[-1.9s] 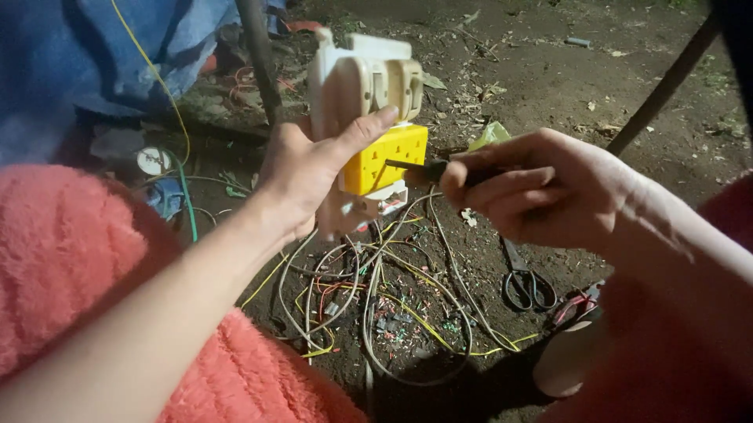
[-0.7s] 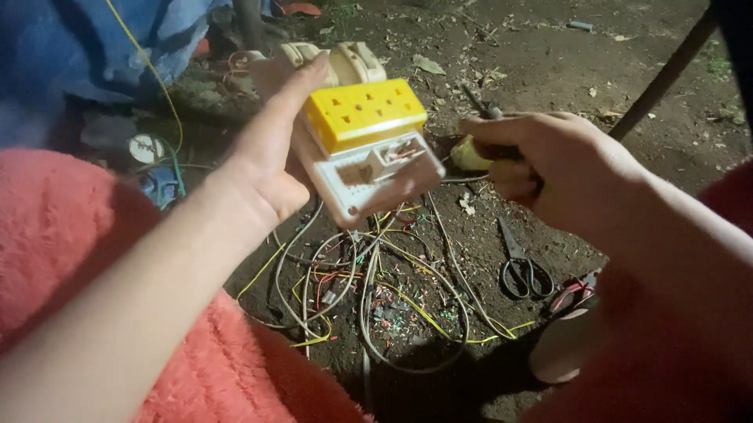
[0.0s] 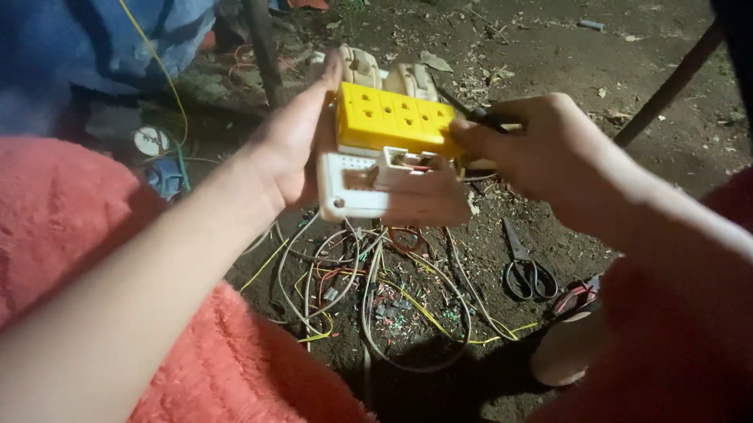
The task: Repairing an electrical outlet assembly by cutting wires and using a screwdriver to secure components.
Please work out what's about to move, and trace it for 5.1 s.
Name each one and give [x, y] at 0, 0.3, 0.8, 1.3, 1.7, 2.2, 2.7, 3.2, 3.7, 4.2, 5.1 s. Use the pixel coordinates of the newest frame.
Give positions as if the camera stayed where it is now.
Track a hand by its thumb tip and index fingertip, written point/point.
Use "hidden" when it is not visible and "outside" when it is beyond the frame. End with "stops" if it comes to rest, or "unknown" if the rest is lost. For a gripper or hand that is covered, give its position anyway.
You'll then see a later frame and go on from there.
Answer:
white switchboard with yellow outlet: [391, 132] [387, 131] [383, 136] [394, 149] [392, 151] [398, 116] [407, 111] [371, 96] [368, 97] [370, 103] [382, 159]
black-handled screwdriver: [480, 118] [471, 96] [455, 145] [462, 159] [453, 149] [569, 49] [524, 103] [452, 125] [431, 154] [425, 156] [456, 199]
left hand: [334, 50]/[380, 86] [321, 53]/[379, 85] [338, 49]/[394, 84] [362, 61]/[356, 129] [368, 62]/[361, 121] [367, 76]/[383, 92] [370, 58]/[412, 72] [349, 65]/[348, 81] [353, 65]/[342, 85] [357, 74]/[353, 79] [399, 163]/[379, 125]
right hand: [461, 134]/[462, 148] [465, 126]/[474, 105] [420, 160]/[416, 100] [425, 175]/[425, 123] [416, 185]/[430, 129] [495, 63]/[513, 71] [487, 76]/[482, 132] [444, 108]/[430, 143] [421, 143]/[400, 188] [415, 143]/[393, 190] [432, 187]/[444, 208]

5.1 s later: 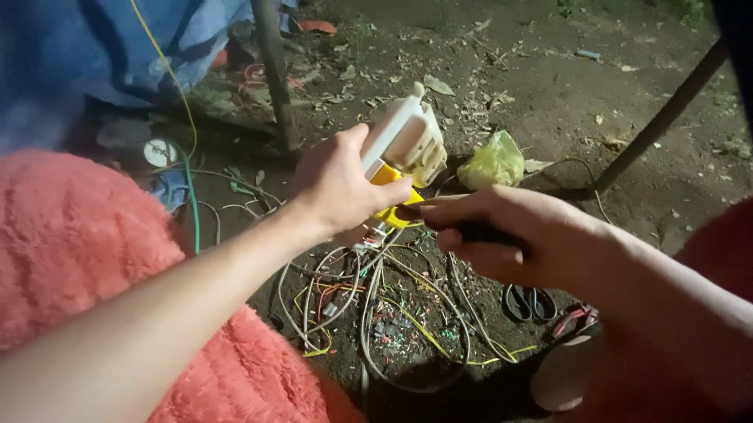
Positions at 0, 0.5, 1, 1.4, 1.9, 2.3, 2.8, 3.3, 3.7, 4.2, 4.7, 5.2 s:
white switchboard with yellow outlet: [391, 182] [386, 183] [380, 199] [370, 208] [363, 174] [365, 179] [364, 189] [366, 176] [377, 190] [374, 196] [372, 168] [383, 120]
black-handled screwdriver: [461, 224] [460, 213] [443, 239] [417, 242] [437, 200] [428, 207] [421, 235] [436, 211] [436, 223] [428, 235] [427, 190] [457, 148]
left hand: [407, 188]/[389, 149] [399, 190]/[390, 152] [389, 211]/[380, 178] [379, 219]/[368, 183] [374, 188]/[357, 147] [382, 185]/[353, 160] [380, 197]/[358, 166] [383, 180]/[359, 140] [393, 198]/[379, 157] [393, 200]/[378, 168] [381, 159]/[370, 130] [379, 87]/[377, 98]
right hand: [438, 212]/[449, 233] [453, 195]/[475, 211] [419, 233]/[402, 241] [418, 249]/[409, 247] [443, 188]/[402, 200] [435, 211]/[432, 217] [422, 249]/[377, 222] [424, 185]/[417, 217] [433, 208]/[418, 232] [433, 243]/[411, 226] [426, 209]/[418, 196] [475, 142]/[443, 154]

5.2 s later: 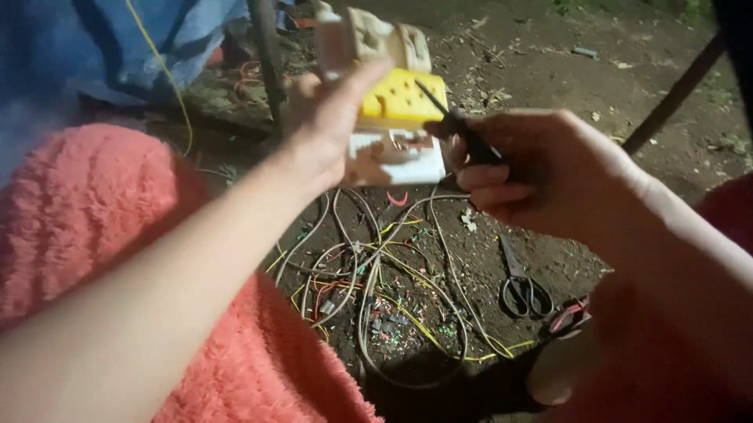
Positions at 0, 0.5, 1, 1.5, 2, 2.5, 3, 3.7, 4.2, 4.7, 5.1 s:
white switchboard with yellow outlet: [388, 102] [349, 75] [324, 82] [346, 86] [352, 104] [358, 111] [360, 119] [369, 163] [372, 159] [367, 153] [353, 107]
black-handled screwdriver: [464, 130] [460, 152] [430, 160] [418, 150] [427, 142] [429, 142] [425, 144] [423, 163] [432, 164] [425, 157] [426, 148]
left hand: [385, 67]/[383, 80] [319, 28]/[336, 34] [280, 43]/[285, 59] [308, 46]/[300, 70] [328, 64]/[313, 77] [344, 69]/[335, 81] [348, 77]/[337, 91] [368, 129]/[356, 131] [375, 128]/[371, 123] [367, 114]/[365, 120] [325, 62]/[320, 86]
right hand: [481, 124]/[449, 136] [475, 134]/[455, 163] [446, 156]/[417, 179] [418, 172]/[395, 154] [429, 164]/[417, 119] [432, 161]/[420, 124] [433, 148]/[419, 120] [445, 140]/[410, 152] [447, 160]/[421, 149] [441, 156]/[418, 138] [428, 156]/[413, 146]

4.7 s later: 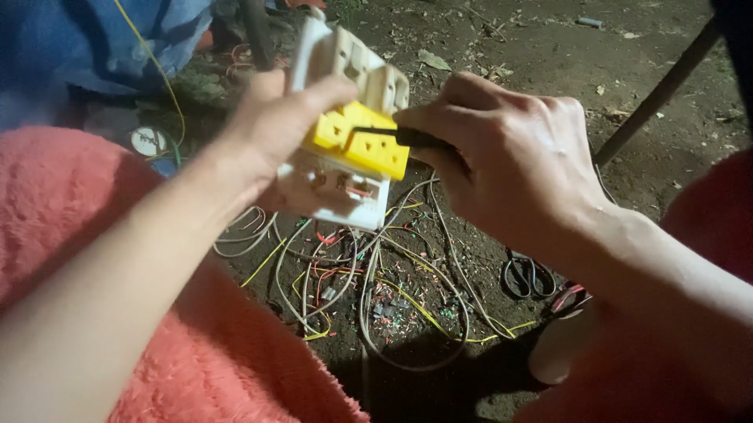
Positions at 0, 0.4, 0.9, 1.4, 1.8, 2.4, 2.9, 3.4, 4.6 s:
white switchboard with yellow outlet: [353, 136] [335, 88] [336, 83] [332, 75] [336, 73] [338, 77] [339, 79] [343, 80] [376, 141]
black-handled screwdriver: [412, 137] [411, 127] [402, 120] [410, 130] [406, 125] [406, 132] [406, 132] [409, 132] [432, 165]
left hand: [350, 94]/[350, 102] [300, 39]/[300, 67] [299, 34]/[296, 53] [298, 23]/[285, 38] [300, 22]/[290, 48] [308, 24]/[302, 49] [309, 30]/[290, 43] [319, 34]/[310, 55] [390, 122]/[366, 109]
right hand: [429, 136]/[404, 117] [413, 135]/[397, 125] [418, 125]/[417, 149] [410, 117]/[395, 151] [420, 102]/[361, 137] [423, 102]/[365, 143] [424, 104]/[384, 148] [429, 103]/[402, 144] [430, 188]/[411, 173]

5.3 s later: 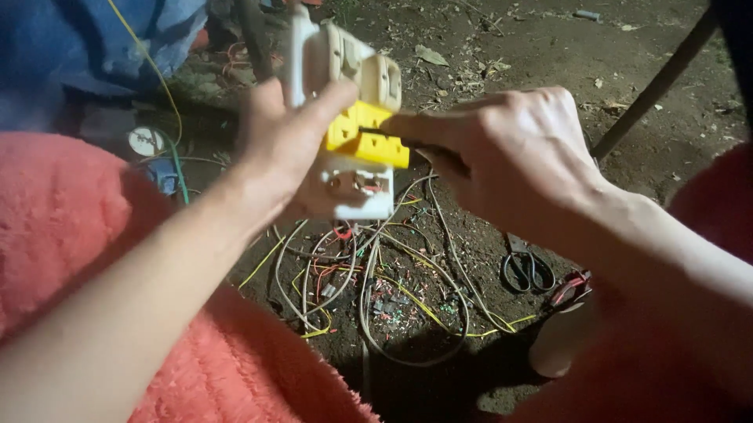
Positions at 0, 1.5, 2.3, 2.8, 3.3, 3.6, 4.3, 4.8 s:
white switchboard with yellow outlet: [355, 129] [358, 99] [362, 102] [375, 128] stops
black-handled screwdriver: [418, 143] [421, 153] [427, 118] [442, 155] [429, 158] [424, 158] [425, 164] [436, 160]
left hand: [352, 98]/[348, 97] [340, 59]/[319, 88] [353, 59]/[332, 84] [382, 106]/[360, 88] [381, 104]/[355, 95] stops
right hand: [438, 134]/[396, 126] [412, 123]/[373, 181] [440, 113]/[414, 110] [437, 131]/[413, 171] [419, 186]/[420, 192] [442, 147]/[422, 131] [417, 187]/[409, 185] [443, 136]/[403, 159]

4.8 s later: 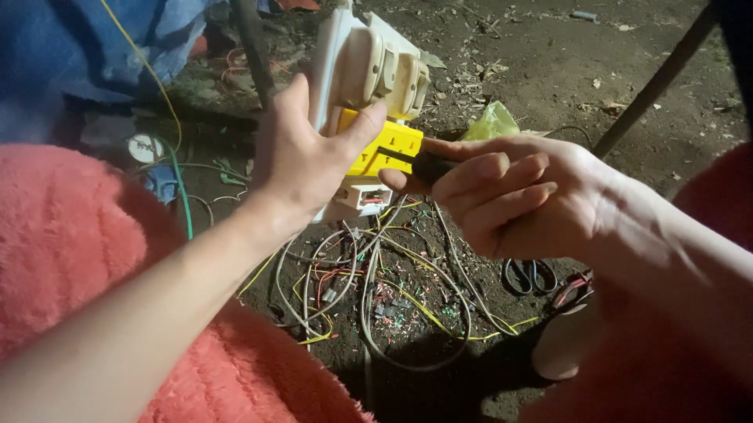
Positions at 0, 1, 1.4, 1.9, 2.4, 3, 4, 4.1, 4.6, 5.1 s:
white switchboard with yellow outlet: [372, 139] [361, 130] [369, 141] [372, 148] [373, 145] [365, 105] [351, 81] [351, 82] [348, 77] [346, 88]
black-handled screwdriver: [435, 168] [413, 155] [426, 167] [427, 180] [438, 180] [419, 139] [401, 165] [402, 165] [404, 158] [416, 121]
left hand: [382, 115]/[353, 104] [363, 99]/[337, 94] [380, 112]/[354, 95] [383, 124]/[359, 113] [380, 123]/[354, 113] [354, 68]/[328, 83] [303, 42]/[316, 52] [307, 42]/[320, 54] [291, 32]/[314, 47] [302, 45]/[312, 50]
right hand: [442, 145]/[403, 167] [415, 163]/[433, 144] [429, 178]/[439, 171] [420, 178]/[433, 210] [438, 160]/[429, 188] [435, 128]/[417, 137] [400, 168]/[378, 189] [403, 166]/[374, 186] [409, 158]/[374, 182] [413, 136]/[399, 152]

